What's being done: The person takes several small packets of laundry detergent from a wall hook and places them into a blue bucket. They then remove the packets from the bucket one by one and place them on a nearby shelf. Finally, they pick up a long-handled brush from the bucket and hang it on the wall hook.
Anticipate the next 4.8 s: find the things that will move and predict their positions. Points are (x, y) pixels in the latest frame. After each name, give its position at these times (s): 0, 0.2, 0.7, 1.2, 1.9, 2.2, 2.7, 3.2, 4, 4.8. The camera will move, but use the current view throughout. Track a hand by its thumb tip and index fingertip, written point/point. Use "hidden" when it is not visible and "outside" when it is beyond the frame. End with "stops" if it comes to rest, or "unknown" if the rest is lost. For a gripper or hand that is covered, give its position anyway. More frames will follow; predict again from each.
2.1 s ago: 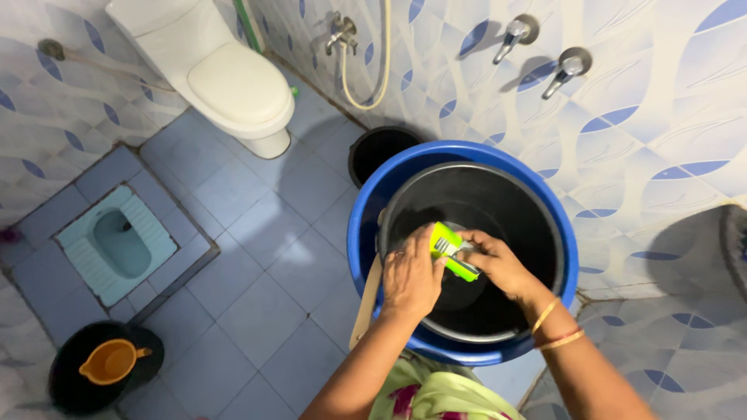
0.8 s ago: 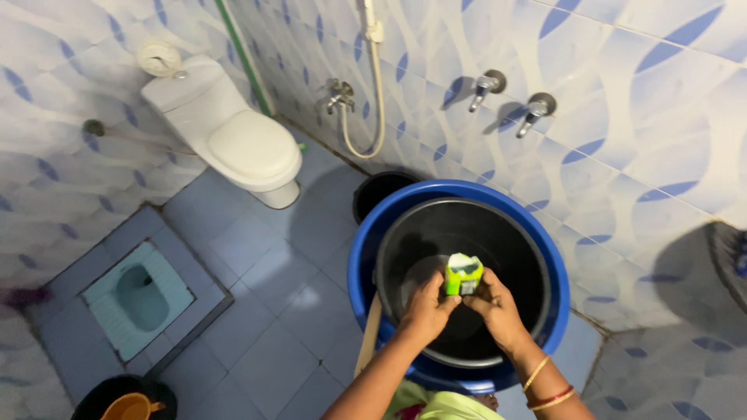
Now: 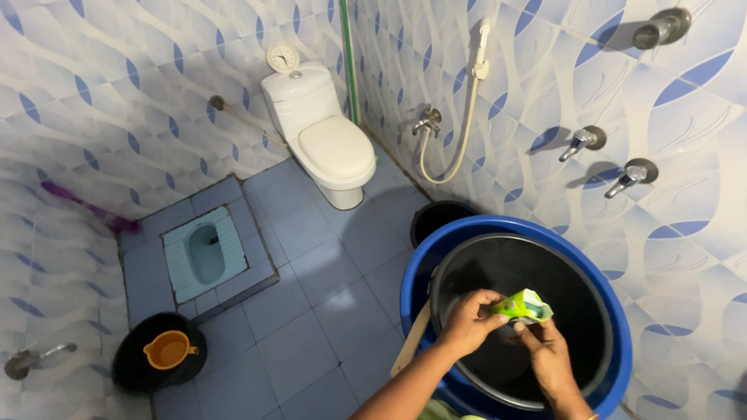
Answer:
green soap packet: (523, 308) (521, 302) (504, 312) (505, 328) (510, 333) (513, 330) (511, 337) (506, 348) (502, 348) (514, 347)
left hand: (505, 319)/(501, 298) (505, 317)/(502, 295) (497, 325)/(483, 296) (502, 340)/(500, 311) (504, 346)/(505, 323) (504, 344)/(508, 323) (506, 349)/(513, 325) (509, 342)/(506, 334) (503, 337)/(500, 331) (516, 352)/(522, 334)
right hand: (517, 327)/(520, 306) (517, 323)/(522, 305) (515, 332)/(525, 303) (515, 330)/(512, 312) (538, 323)/(528, 320) (533, 319)/(524, 320) (525, 320)/(519, 321) (513, 325)/(510, 328) (509, 330)/(508, 334) (523, 324)/(520, 326)

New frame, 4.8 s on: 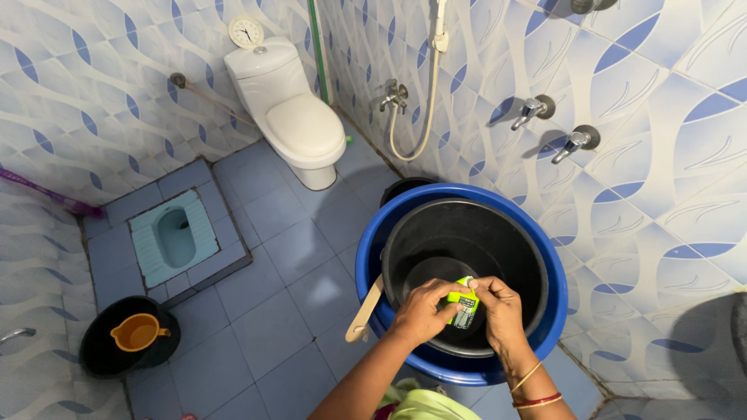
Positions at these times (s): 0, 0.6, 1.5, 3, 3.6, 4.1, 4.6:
green soap packet: (462, 303) (454, 307) (460, 297) (458, 271) (445, 281) (437, 276) (459, 300)
left hand: (461, 306)/(467, 289) (457, 301)/(448, 277) (442, 288)/(449, 264) (452, 287)/(447, 276) (441, 274)/(439, 252) (435, 277)/(423, 254) (458, 318)/(463, 274)
right hand: (473, 284)/(470, 286) (469, 289)/(466, 287) (468, 288)/(465, 274) (466, 286)/(461, 273) (455, 300)/(464, 284) (449, 298)/(467, 285) (472, 297)/(474, 277)

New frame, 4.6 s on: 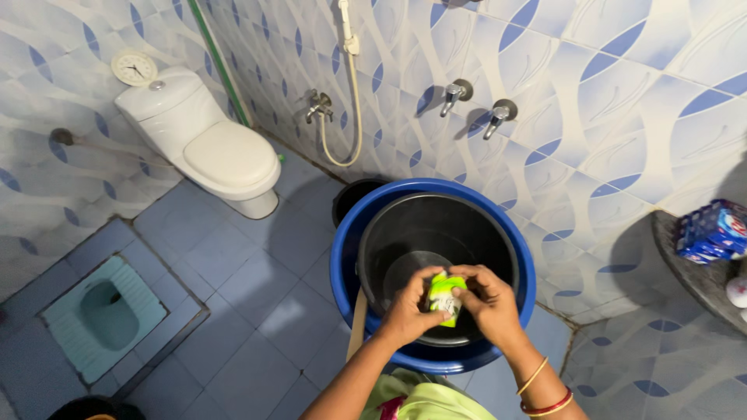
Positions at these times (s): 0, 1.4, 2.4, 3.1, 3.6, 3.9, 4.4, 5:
green soap packet: (444, 299) (467, 301) (465, 303) (464, 326) (466, 320) (456, 314) (513, 335) (544, 339)
left hand: (448, 316)/(440, 272) (449, 299)/(454, 286) (464, 317)/(452, 301) (462, 315)/(456, 305) (466, 314)/(466, 297) (452, 299)/(452, 283) (515, 325)/(523, 303) (548, 327)/(548, 307)
right hand: (455, 292)/(452, 272) (464, 313)/(470, 289) (468, 311)/(474, 297) (470, 300)/(471, 303) (474, 296)/(475, 293) (462, 320)/(462, 296) (513, 343)/(522, 310) (543, 347)/(556, 321)

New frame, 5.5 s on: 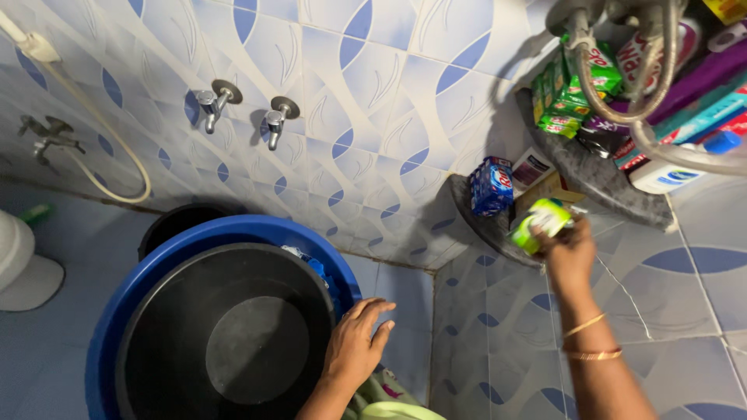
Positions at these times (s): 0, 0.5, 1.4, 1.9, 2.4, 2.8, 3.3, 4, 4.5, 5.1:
green soap packet: (542, 225) (576, 198) hidden hidden hidden hidden hidden hidden hidden hidden
long-handled wooden brush: outside outside outside outside outside outside outside outside (133, 418) outside
left hand: (390, 324)/(389, 305) (395, 320)/(392, 301) (584, 236)/(577, 212) (583, 234)/(585, 205) (553, 240)/(557, 208) (441, 288)/(449, 253) (211, 359)/(189, 323) (191, 419)/(160, 409) outside/(162, 410) outside
right hand: (537, 230)/(559, 215) (587, 175)/(600, 168) (585, 183)/(593, 173) (599, 196)/(607, 180) (566, 206)/(574, 181) (444, 260)/(434, 236) (306, 318)/(297, 296) (309, 312)/(303, 291) (310, 312)/(303, 294) (305, 317)/(301, 297)

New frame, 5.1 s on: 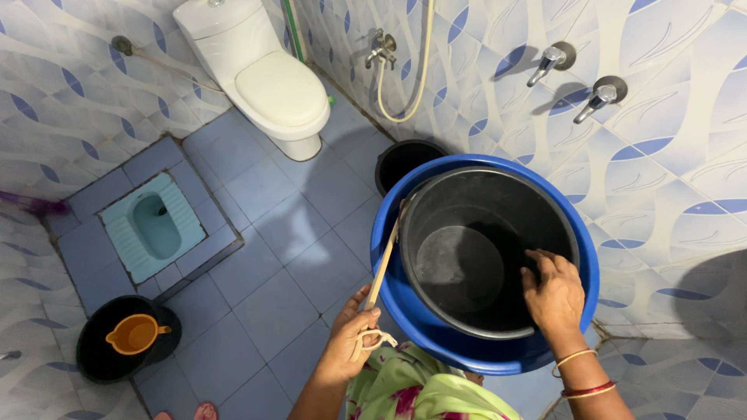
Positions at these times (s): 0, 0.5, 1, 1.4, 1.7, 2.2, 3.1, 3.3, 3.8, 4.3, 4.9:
long-handled wooden brush: (384, 264) (381, 267) (388, 252) (389, 196) (480, 197) (548, 262) (529, 275) (513, 273) (448, 299) (448, 273) (500, 232)
left hand: (375, 312)/(373, 286) (379, 306)/(378, 281) (378, 319)/(371, 275) (381, 293)/(363, 244) (430, 299)/(425, 248) (447, 293)/(473, 275) (441, 324)/(454, 313) (427, 306)/(430, 294) (530, 266)/(504, 217) (483, 257)/(482, 215) (557, 273)/(578, 235)
right hand: (525, 270)/(530, 252) (558, 289)/(570, 244) (565, 295)/(580, 247) (560, 292)/(574, 245) (559, 246)/(591, 222) (666, 202)/(647, 180) (636, 220)/(642, 220) (633, 222)/(634, 223) (552, 245)/(550, 248) (494, 286)/(503, 272) (598, 270)/(604, 241)

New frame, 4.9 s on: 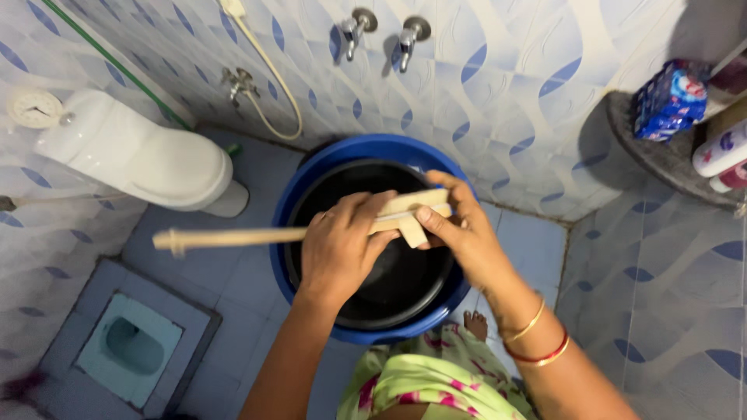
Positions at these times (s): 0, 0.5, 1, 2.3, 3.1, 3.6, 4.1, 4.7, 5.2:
long-handled wooden brush: (301, 233) (354, 132) (305, 173) (278, 181) (178, 200) (181, 189) (166, 184) (172, 197) (147, 209)
left hand: (393, 233)/(388, 194) (403, 192)/(374, 163) (387, 189)/(389, 178) (344, 194)/(353, 180) (290, 232)/(249, 200) (291, 230)/(247, 200) (305, 250)/(230, 189) (305, 253)/(237, 187) (312, 248)/(228, 192)
right hand: (427, 212)/(434, 179) (481, 185)/(484, 159) (437, 222)/(435, 174) (425, 210)/(423, 178) (362, 229)/(351, 222) (376, 209)/(370, 196) (362, 228)/(361, 215) (357, 239)/(352, 229) (343, 249)/(349, 238)

